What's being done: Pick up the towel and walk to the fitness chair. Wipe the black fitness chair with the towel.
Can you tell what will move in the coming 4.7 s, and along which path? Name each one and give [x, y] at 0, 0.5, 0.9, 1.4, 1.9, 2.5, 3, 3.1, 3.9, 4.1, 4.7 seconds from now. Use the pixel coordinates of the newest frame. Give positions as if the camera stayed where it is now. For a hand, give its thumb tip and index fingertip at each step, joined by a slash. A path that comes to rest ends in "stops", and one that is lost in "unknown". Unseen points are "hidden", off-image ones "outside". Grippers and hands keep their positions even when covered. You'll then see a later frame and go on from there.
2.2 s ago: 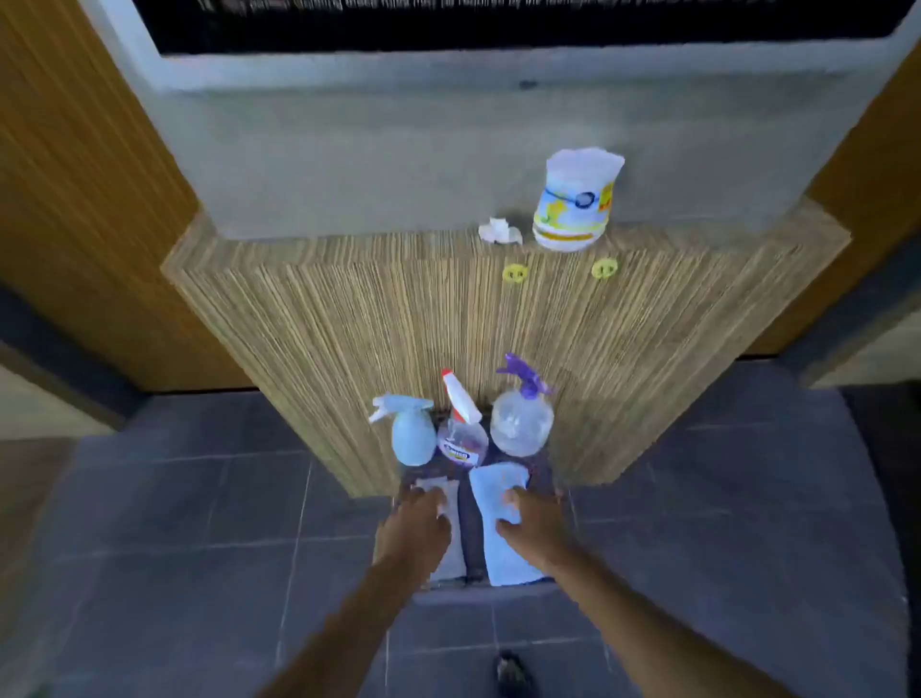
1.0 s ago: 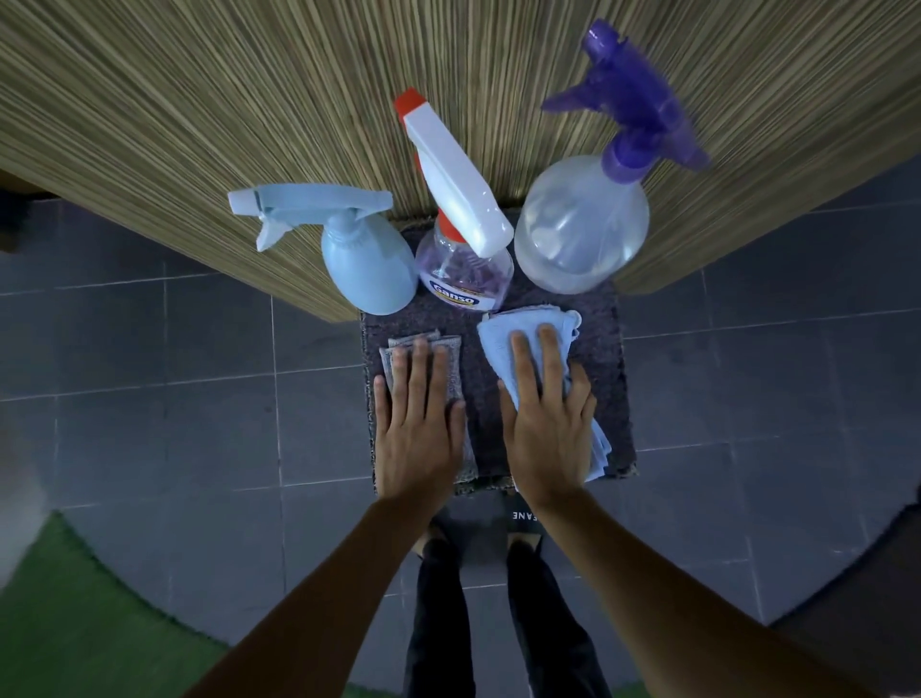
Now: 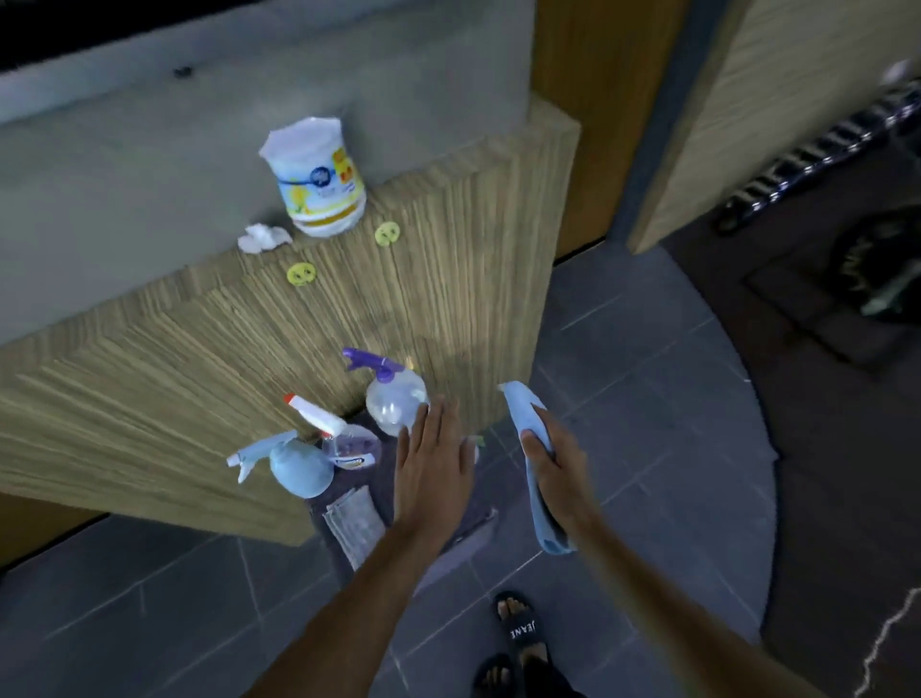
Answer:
light blue towel: [535, 463] [884, 424] outside outside outside outside outside outside outside outside outside
left hand: [466, 436]/[449, 406] [819, 359]/[802, 307] outside outside outside outside outside outside outside outside outside
right hand: [525, 430]/[527, 408] outside/[898, 369] outside outside outside outside outside outside outside outside outside

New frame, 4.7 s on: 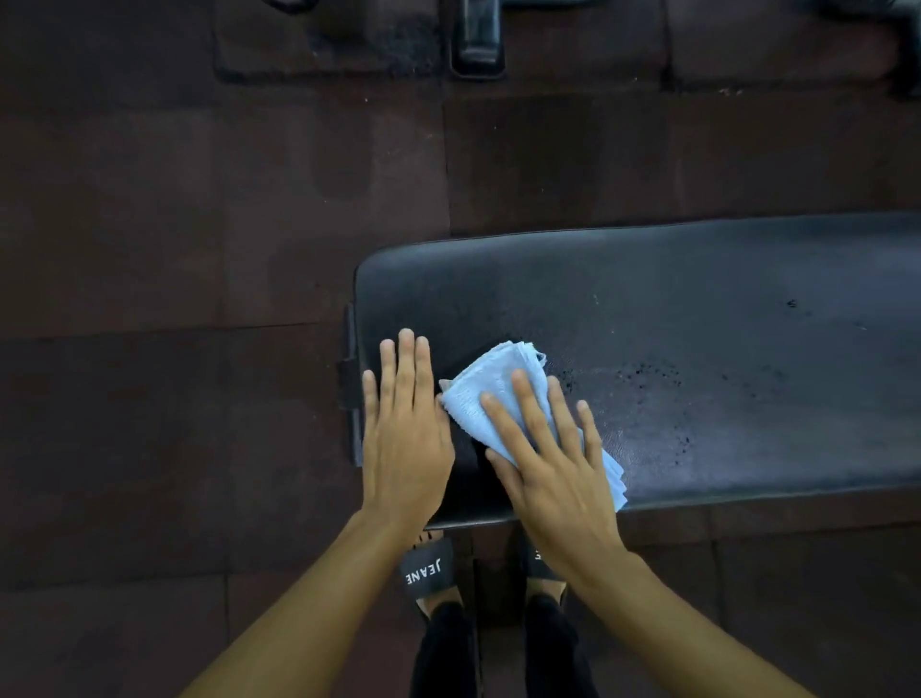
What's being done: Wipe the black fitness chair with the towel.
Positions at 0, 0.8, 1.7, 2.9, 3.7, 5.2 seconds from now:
light blue towel: [530, 429] [640, 427] [530, 312] [503, 364] [555, 292] outside
left hand: [431, 395]/[414, 344] [432, 398]/[409, 350] [535, 318]/[511, 268] [546, 348]/[521, 293] [516, 364]/[500, 315] [646, 364]/[630, 316]
right hand: [499, 450]/[496, 396] [596, 429]/[620, 377] [613, 287]/[622, 239] [619, 300]/[631, 250] [534, 297]/[536, 244] [894, 329]/[915, 288]

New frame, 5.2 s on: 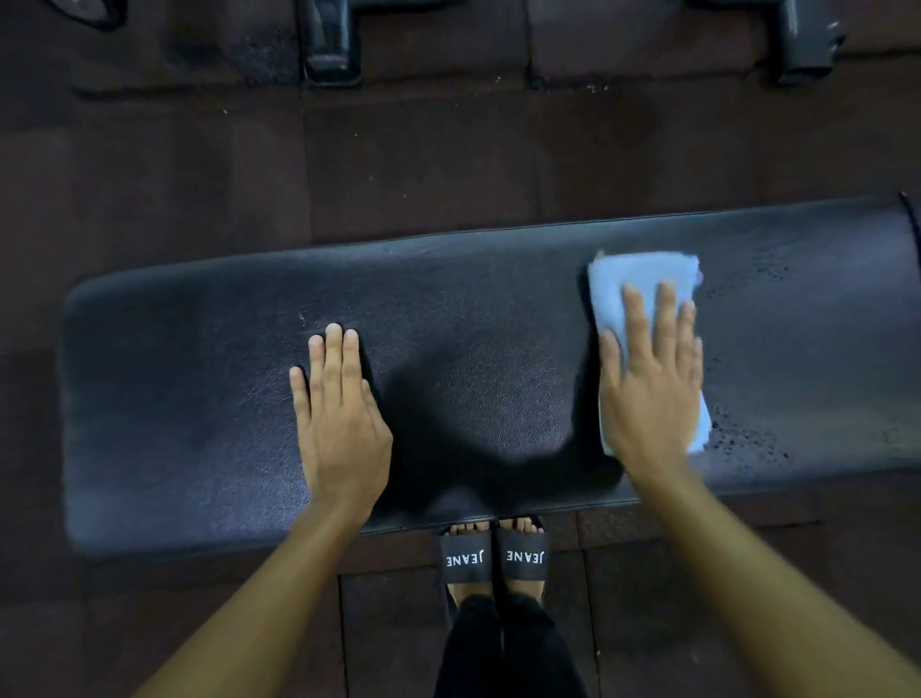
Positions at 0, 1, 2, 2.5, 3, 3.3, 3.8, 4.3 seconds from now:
light blue towel: [651, 350] [792, 420] [764, 381] [915, 308] [880, 336] [872, 284] outside outside
left hand: [351, 385]/[338, 335] [620, 366]/[587, 315] [622, 361]/[589, 311] [804, 327]/[773, 278] [795, 316]/[767, 269] [789, 316]/[763, 271] [820, 307]/[792, 261] [903, 295]/[872, 247]
right hand: [609, 339]/[633, 294] [746, 426]/[753, 375] [716, 382]/[722, 331] [870, 305]/[881, 256] [839, 346]/[851, 293] [829, 279]/[840, 229] outside outside

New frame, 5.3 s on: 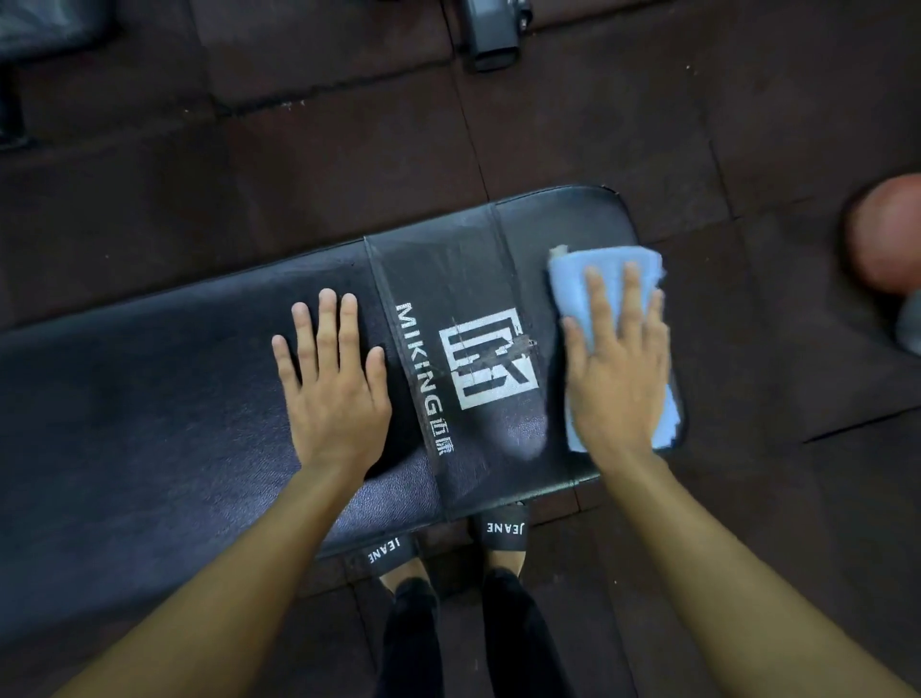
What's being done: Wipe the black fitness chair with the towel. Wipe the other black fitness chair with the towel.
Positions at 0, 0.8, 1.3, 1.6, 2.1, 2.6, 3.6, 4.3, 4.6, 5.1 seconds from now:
light blue towel: [613, 347] [511, 340] [509, 338] [361, 321] hidden hidden hidden hidden hidden hidden
left hand: [370, 350]/[337, 301] [369, 351]/[337, 303] [357, 343]/[331, 294] [149, 329]/[107, 255] unknown
right hand: [574, 325]/[598, 280] [459, 342]/[478, 285] [472, 311]/[473, 258] [297, 256]/[313, 183] unknown

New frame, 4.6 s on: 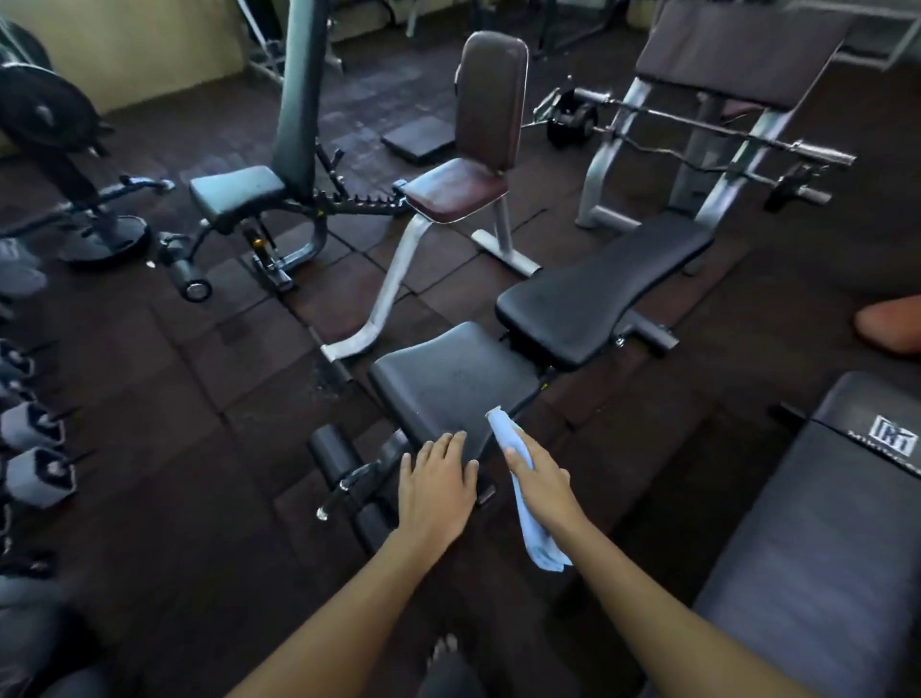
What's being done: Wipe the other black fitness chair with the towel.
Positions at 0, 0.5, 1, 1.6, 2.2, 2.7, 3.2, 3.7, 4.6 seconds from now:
light blue towel: [525, 489] [510, 386] [498, 389] [456, 348] [493, 381] [440, 367] [437, 369] [403, 367] [434, 390]
left hand: [472, 457]/[459, 426] [461, 362]/[453, 347] [453, 393]/[441, 384] [440, 400]/[425, 390] [440, 399]/[424, 389] [438, 397]/[422, 387] [445, 354]/[422, 355] [411, 355]/[393, 345] [443, 382]/[424, 371]
right hand: [509, 446]/[501, 416] [493, 352]/[493, 345] [481, 386]/[473, 377] [443, 354]/[436, 341] [481, 392]/[470, 378] [428, 365]/[422, 351] [459, 351]/[454, 338] stops

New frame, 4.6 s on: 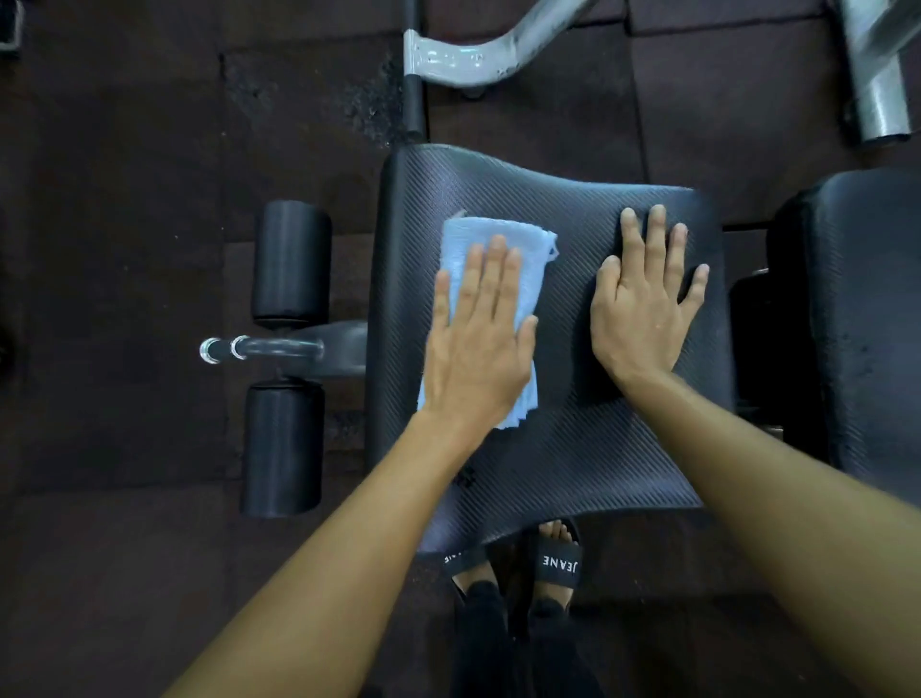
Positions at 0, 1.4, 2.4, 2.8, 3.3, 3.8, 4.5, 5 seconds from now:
light blue towel: [486, 322] [521, 428] [558, 361] [674, 365] outside outside outside outside
left hand: [521, 318]/[500, 257] [570, 420]/[536, 362] [463, 355]/[438, 307] [558, 340]/[539, 290] outside outside/[918, 279] outside outside
right hand: [617, 263]/[636, 211] [652, 279]/[651, 241] [518, 339]/[552, 291] [648, 333]/[663, 277] outside outside outside outside

